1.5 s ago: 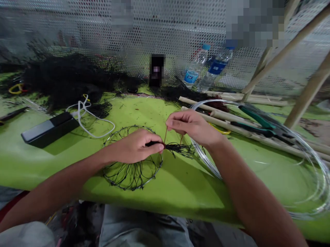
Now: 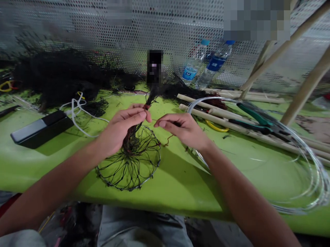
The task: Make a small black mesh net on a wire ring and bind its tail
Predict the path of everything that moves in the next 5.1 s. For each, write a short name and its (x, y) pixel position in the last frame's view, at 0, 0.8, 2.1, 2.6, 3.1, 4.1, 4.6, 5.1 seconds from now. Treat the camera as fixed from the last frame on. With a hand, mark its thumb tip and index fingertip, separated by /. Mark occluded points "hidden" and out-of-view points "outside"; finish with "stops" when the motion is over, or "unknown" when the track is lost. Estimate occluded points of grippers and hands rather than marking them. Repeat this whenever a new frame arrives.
black mesh net on a wire ring: (129, 155) (130, 162) (130, 157) (130, 159) (128, 160) (129, 154) (137, 149) (143, 149)
thin reddish-brown string: (164, 140) (153, 126) (153, 115) (154, 119) (155, 123) (140, 118) (143, 126) hidden
left hand: (147, 112)/(150, 120) (158, 142)/(157, 145) (153, 126)/(158, 110) (155, 124)/(161, 117) (154, 123)/(153, 128) (126, 81)/(115, 95) (162, 70)/(146, 64) (168, 69)/(150, 62)
right hand: (157, 123)/(154, 129) (170, 106)/(153, 109) (166, 113)/(161, 113) (161, 118)/(155, 118) (160, 119)/(157, 118) (169, 123)/(159, 123) (164, 137)/(154, 138) (163, 133)/(154, 133)

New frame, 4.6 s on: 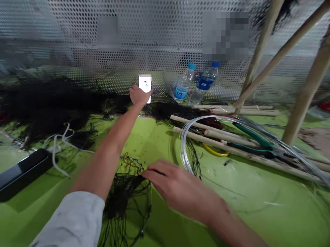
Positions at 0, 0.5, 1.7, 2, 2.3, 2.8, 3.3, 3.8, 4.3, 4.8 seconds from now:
black mesh net on a wire ring: (124, 196) (132, 194) (106, 227) (105, 226) (108, 219) (106, 226) (106, 228) (107, 226) (105, 245) (107, 239)
thin reddish-brown string: (131, 162) hidden (140, 175) (147, 167) (151, 171) (153, 156) (144, 174) (147, 159) (136, 171) (146, 164)
left hand: (153, 92)/(136, 86) (158, 90)/(140, 84) (140, 169)/(144, 163) (134, 165)/(134, 161) (134, 155)/(137, 156) (133, 162)/(133, 164) (140, 162)/(146, 164) (144, 176)/(144, 180) (155, 205)/(155, 202) (139, 177)/(149, 175)
right hand: (155, 175)/(144, 176) (154, 169)/(145, 169) (133, 182)/(134, 172) (159, 170)/(166, 188) (162, 176)/(189, 196) (162, 157)/(174, 176) (143, 191)/(145, 198) (149, 160)/(149, 159) (148, 190)/(145, 158) (152, 167)/(154, 151)

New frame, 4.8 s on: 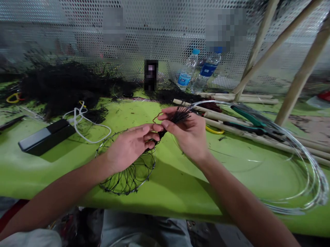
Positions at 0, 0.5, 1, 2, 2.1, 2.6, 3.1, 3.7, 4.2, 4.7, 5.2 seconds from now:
thin reddish-brown string: (156, 119) (158, 120) (156, 124) (152, 119) (149, 117) (146, 123) (151, 119) (155, 125) (156, 128) (164, 123) (163, 121)
left hand: (152, 125)/(158, 127) (159, 133)/(164, 116) (159, 132)/(161, 122) (139, 112)/(143, 124) (135, 109)/(138, 121) (127, 113)/(117, 137) (135, 109)/(138, 113) (159, 134)/(155, 132) (161, 142)/(156, 139) (154, 137)/(161, 128) (145, 124)/(149, 117)
right hand: (161, 121)/(162, 112) (165, 118)/(168, 115) (158, 130)/(159, 127) (163, 117)/(163, 120) (162, 118)/(163, 119) (162, 123)/(158, 123) (155, 135)/(151, 137) (154, 128)/(156, 127) (156, 128)/(157, 128) (168, 121)/(167, 121) (175, 114)/(175, 117)

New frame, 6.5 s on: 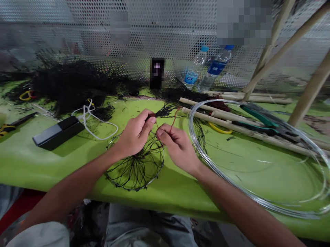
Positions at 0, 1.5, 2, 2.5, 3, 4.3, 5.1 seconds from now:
thin reddish-brown string: (169, 125) (159, 135) (165, 127) (172, 134) (171, 132) (160, 128) (166, 121)
left hand: (158, 118)/(153, 124) (161, 135)/(151, 150) (167, 129)/(167, 133) (169, 135)/(170, 130) (165, 142)/(162, 142) (160, 128)/(160, 133) (160, 129)/(165, 120)
right hand: (158, 129)/(163, 142) (158, 137)/(156, 137) (165, 123)/(166, 131) (165, 125)/(167, 130) (177, 122)/(178, 129) (168, 120)/(160, 113) (165, 124)/(170, 119)

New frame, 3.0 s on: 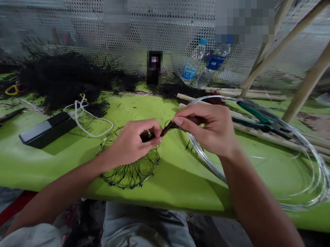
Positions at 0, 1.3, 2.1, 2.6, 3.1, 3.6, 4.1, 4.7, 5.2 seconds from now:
thin reddish-brown string: (166, 128) (155, 124) (162, 117) (162, 114) (161, 116) (154, 121) (151, 117) (143, 105) (145, 123)
left hand: (161, 138)/(158, 138) (154, 124)/(154, 129) (154, 125)/(160, 116) (162, 128)/(161, 106) (159, 121)/(163, 111) (151, 117)/(153, 118) (143, 109)/(138, 120) (127, 85)/(118, 100) (132, 84)/(125, 97)
right hand: (172, 118)/(174, 125) (164, 116)/(155, 109) (161, 120)/(165, 115) (163, 116)/(168, 111) (163, 119)/(163, 114) (156, 123)/(158, 119) (160, 121)/(162, 116) (157, 125)/(163, 118) (147, 142)/(154, 137)

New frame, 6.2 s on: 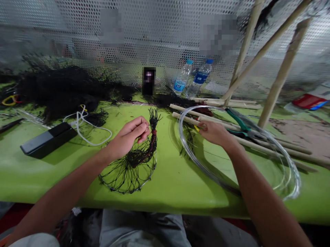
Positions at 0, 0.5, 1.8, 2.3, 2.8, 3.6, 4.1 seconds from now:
thin reddish-brown string: (151, 130) (152, 134) (152, 130) (140, 117) (146, 117) (153, 131) (144, 137)
large scissors with red and yellow handles: (198, 128) (199, 128) (203, 136) (214, 129) (258, 115) (188, 164) (189, 158)
left hand: (150, 124)/(146, 131) (153, 129)/(149, 137) (149, 126)/(147, 134) (129, 115)/(133, 119) (128, 114)/(132, 120) (136, 131)/(141, 140) (129, 124)/(135, 132)
right hand: (201, 130)/(199, 132) (204, 134)/(202, 134) (205, 139)/(210, 139) (211, 130)/(219, 127) (259, 101)/(265, 120) (196, 164)/(174, 182) (203, 154)/(166, 188)

